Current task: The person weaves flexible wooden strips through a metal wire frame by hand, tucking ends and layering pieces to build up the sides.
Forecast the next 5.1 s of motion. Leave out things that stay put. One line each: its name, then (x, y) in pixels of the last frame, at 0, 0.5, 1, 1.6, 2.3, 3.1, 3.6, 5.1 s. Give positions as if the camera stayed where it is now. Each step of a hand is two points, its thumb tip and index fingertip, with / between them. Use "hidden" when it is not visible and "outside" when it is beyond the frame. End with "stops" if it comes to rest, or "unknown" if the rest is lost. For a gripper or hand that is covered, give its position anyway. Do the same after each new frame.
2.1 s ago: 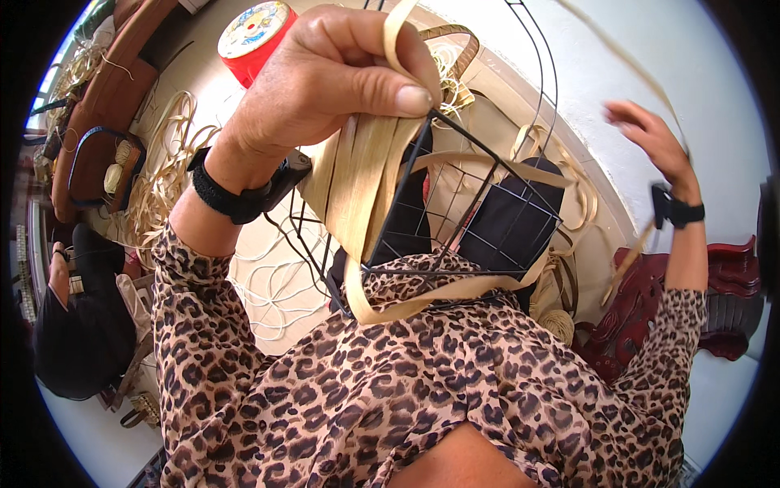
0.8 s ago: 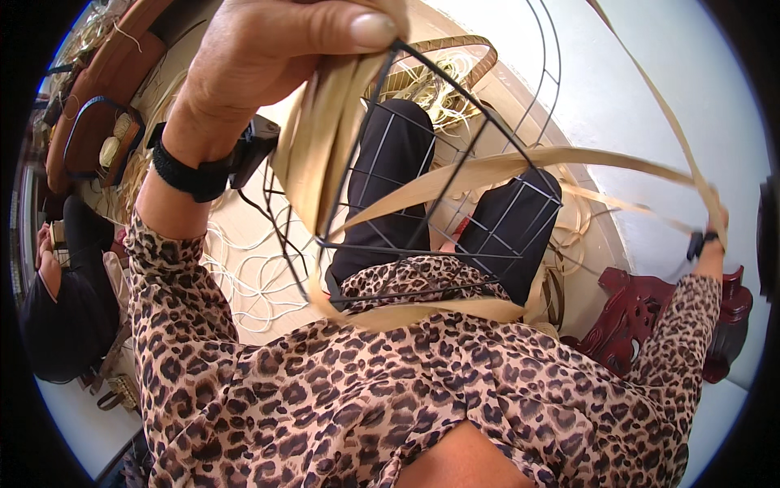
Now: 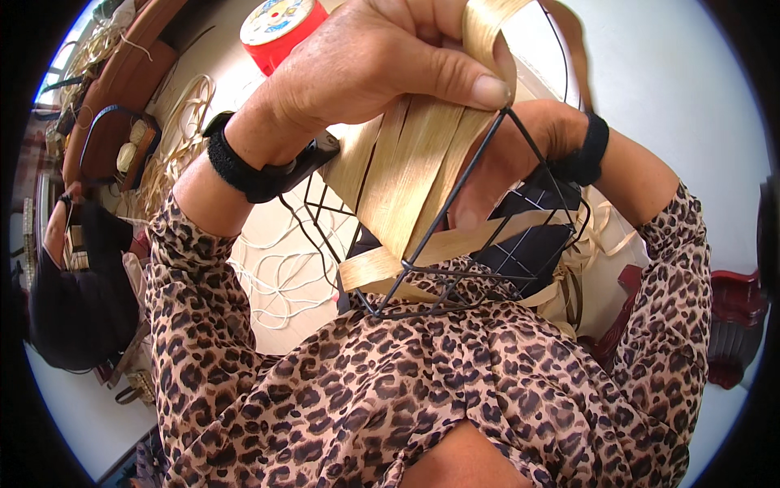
black wire basket frame, partly woven: (445, 207) (428, 186) (420, 167) (440, 204) (441, 209) (422, 185) (438, 203) (410, 180)
long flat tan weaving strip: (463, 240) (495, 158) (475, 166) (463, 230) (497, 5) (506, 159) (471, 329) (472, 168)
left hand: (483, 114)/(496, 108) (445, 76)/(461, 70) (350, 41)/(363, 44) (462, 113)/(477, 107) (477, 120)/(498, 110) (398, 38)/(396, 48) (481, 94)/(477, 79) (404, 38)/(407, 48)
right hand: (455, 216)/(420, 201) (664, 48)/(660, 49) (731, 234)/(732, 239) (455, 189)/(420, 165) (477, 127)/(463, 136) (695, 217)/(696, 207) (450, 202)/(404, 171) (641, 158)/(638, 133)

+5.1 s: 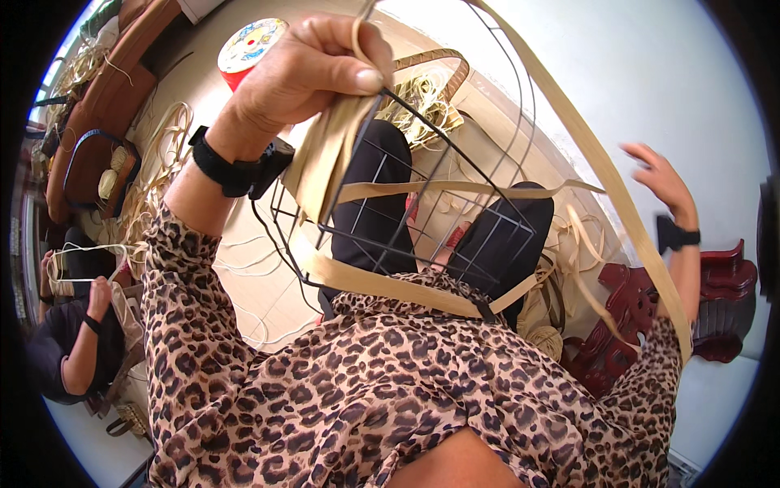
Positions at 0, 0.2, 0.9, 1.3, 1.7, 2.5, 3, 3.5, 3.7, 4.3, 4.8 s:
black wire basket frame, partly woven: (392, 201) (406, 203) (399, 177) (377, 198) (402, 212) (379, 207) (398, 188) (429, 217) (432, 223) (434, 231) (440, 233)
long flat tan weaving strip: (451, 187) (456, 188) (459, 115) (425, 180) (449, 231) (466, 171) (537, 94) (566, 126) (436, 94) (445, 97) (447, 99)
left hand: (388, 65)/(388, 76) (422, 73)/(416, 83) (409, 26)/(423, 32) (336, 57)/(332, 72) (395, 94)/(408, 92) (392, 94)/(405, 91) (410, 53)/(415, 57) (460, 132)/(456, 134) (460, 137)/(458, 140) (472, 154)/(471, 150) (477, 148)/(479, 142)
right hand: (610, 167)/(606, 145) (513, 164)/(483, 128) (580, 27)/(578, 46) (674, 215)/(672, 217) (603, 155)/(592, 135) (595, 78)/(587, 78) (664, 220)/(666, 218) (624, 170)/(598, 160) (609, 205)/(598, 209) (473, 87)/(454, 92) (442, 112)/(459, 121)

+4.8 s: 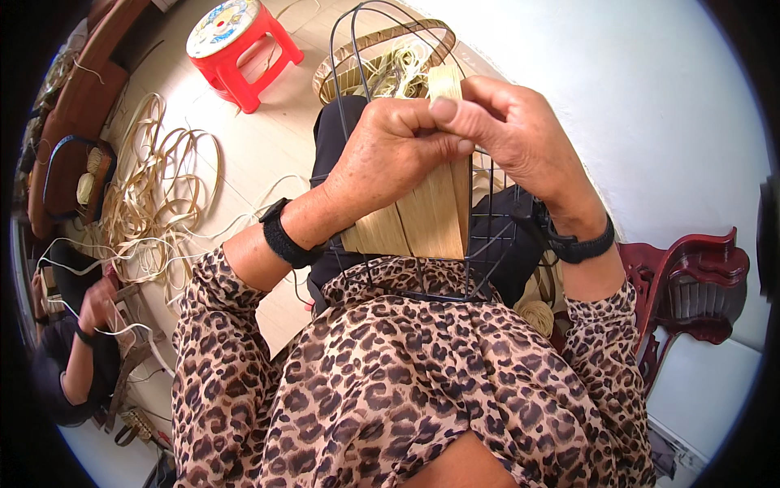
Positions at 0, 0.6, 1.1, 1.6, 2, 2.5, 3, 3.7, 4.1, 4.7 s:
black wire basket frame, partly woven: (436, 220) (429, 218) (426, 223) (403, 229) (429, 236) (431, 239) (438, 239) (443, 236) (440, 234) (444, 227)
long flat tan weaving strip: (445, 83) (487, 93) (509, 73) (527, 84) (560, 104) (561, 100) (544, 58) (535, 64) (548, 78) (549, 327)
left hand: (475, 134)/(477, 127) (463, 158)/(483, 132) (442, 151)/(490, 102) (395, 115)/(434, 85) (421, 170)/(435, 154) (425, 168)/(440, 159) (457, 161)/(472, 153) (469, 162)/(478, 142) (467, 155)/(478, 149) (470, 152)/(502, 135)
right hand: (442, 101)/(456, 105) (474, 130)/(452, 120) (498, 99)/(469, 97) (508, 118)/(481, 113) (527, 146)/(505, 141) (535, 141)/(505, 129) (512, 85)/(487, 85) (531, 95)/(493, 102) (546, 117)/(504, 107) (486, 316)/(479, 311)

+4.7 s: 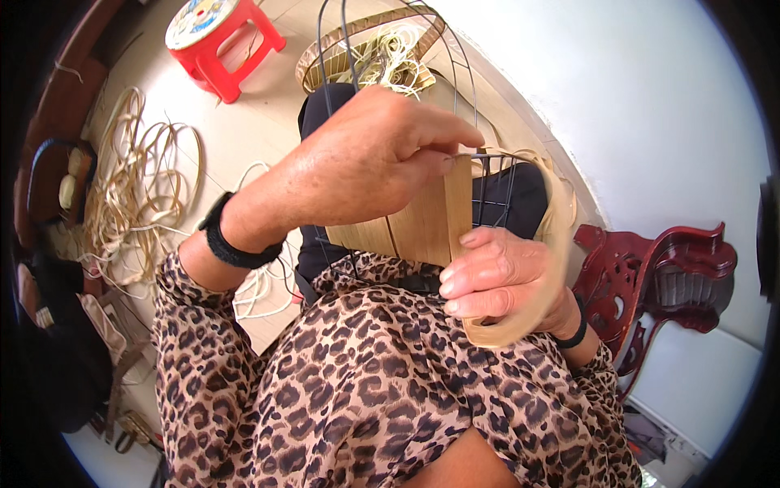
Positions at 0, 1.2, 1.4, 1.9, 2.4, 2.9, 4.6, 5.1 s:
black wire basket frame, partly woven: (427, 220) (426, 209) (426, 207) (431, 198) (422, 198) (427, 195) (413, 171) (416, 164)
long flat tan weaving strip: (530, 315) (489, 319) (493, 320) (475, 319) (470, 319) (449, 316) (516, 192) (517, 194)
left hand: (452, 145)/(483, 128) (447, 157)/(474, 134) (441, 148)/(468, 118) (397, 238)/(448, 215) (384, 255)/(416, 250) (402, 246)/(395, 240) (395, 212)/(428, 131) (407, 197)/(449, 107)
right hand: (470, 303)/(463, 299) (468, 306)/(458, 291) (466, 304)/(458, 298) (451, 295)/(440, 299) (447, 293)/(433, 304) (436, 299)/(417, 288) (406, 186)/(410, 180) (413, 189)/(419, 185)

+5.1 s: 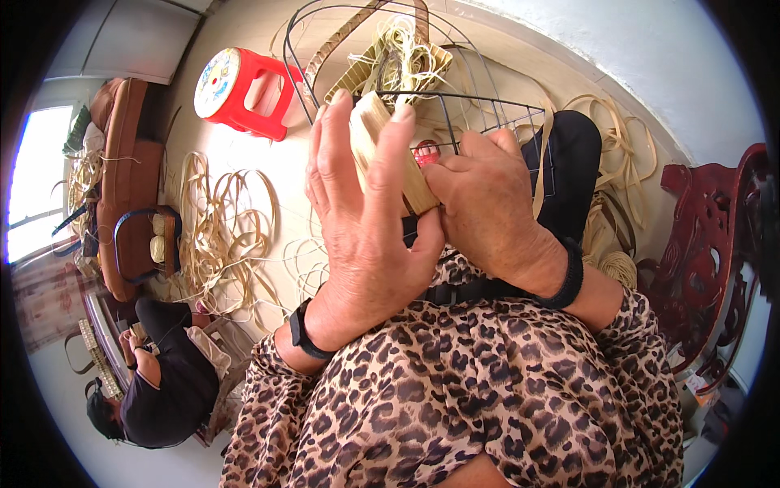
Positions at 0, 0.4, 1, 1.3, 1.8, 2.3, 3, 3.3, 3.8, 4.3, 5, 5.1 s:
black wire basket frame, partly woven: (424, 159) (422, 162) (417, 190) (427, 172) (428, 211) (428, 224) (424, 227) (423, 216) (416, 222) (421, 224) (433, 230) (434, 228)
long flat tan weaving strip: (542, 159) (546, 146) (466, 228) (459, 240) (458, 277) (467, 276) (473, 283) (479, 276) (486, 281) (484, 269) (398, 109) (407, 110)
left hand: (424, 193)/(407, 97) (415, 194)/(410, 107) (405, 204)/(369, 116) (394, 215)/(343, 135) (394, 251)/(347, 178) (418, 257)/(378, 194) (437, 270)/(393, 193) (436, 264)/(383, 183) (384, 175)/(361, 135) (390, 163)/(381, 164) (427, 157)/(435, 157) (442, 151)/(449, 158)
right hand: (440, 182)/(443, 176) (447, 199)/(450, 193) (437, 164)/(436, 154) (424, 103)/(424, 99) (426, 215)/(405, 214) (435, 249)/(418, 259) (410, 238)/(392, 248) (399, 212)/(378, 220) (405, 198)/(393, 204) (393, 123)/(385, 120) (386, 75)/(365, 66) (392, 64)/(364, 58)

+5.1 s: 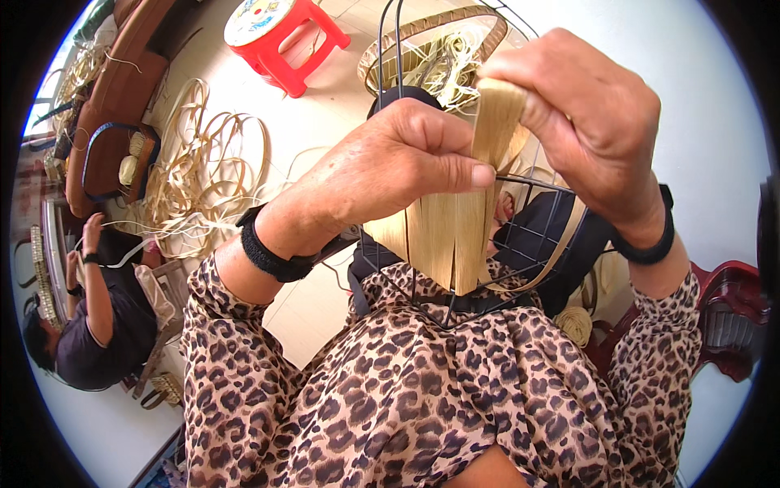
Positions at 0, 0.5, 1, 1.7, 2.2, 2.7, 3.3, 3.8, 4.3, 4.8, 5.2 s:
black wire basket frame, partly woven: (469, 238) (471, 215) (473, 213) (457, 216) (475, 214) (436, 211) (446, 202) (469, 230) (481, 237) (457, 226) (483, 235)
long flat tan weaving strip: (497, 120) (487, 94) (492, 93) (455, 71) (435, 51) (388, 66) outside (406, 77) (442, 72) (481, 76) (569, 84)
left hand: (507, 170)/(503, 177) (477, 164)/(494, 158) (480, 151)/(484, 153) (446, 154)/(452, 154) (443, 162)/(452, 146) (405, 116)/(410, 120) (347, 79)/(369, 73) (411, 132)/(419, 127) (429, 143)/(446, 128) (462, 146)/(465, 134) (529, 149)/(481, 157)
right hand: (513, 74)/(494, 55) (518, 50)/(495, 20) (541, 55)/(513, 10) outside outside unknown

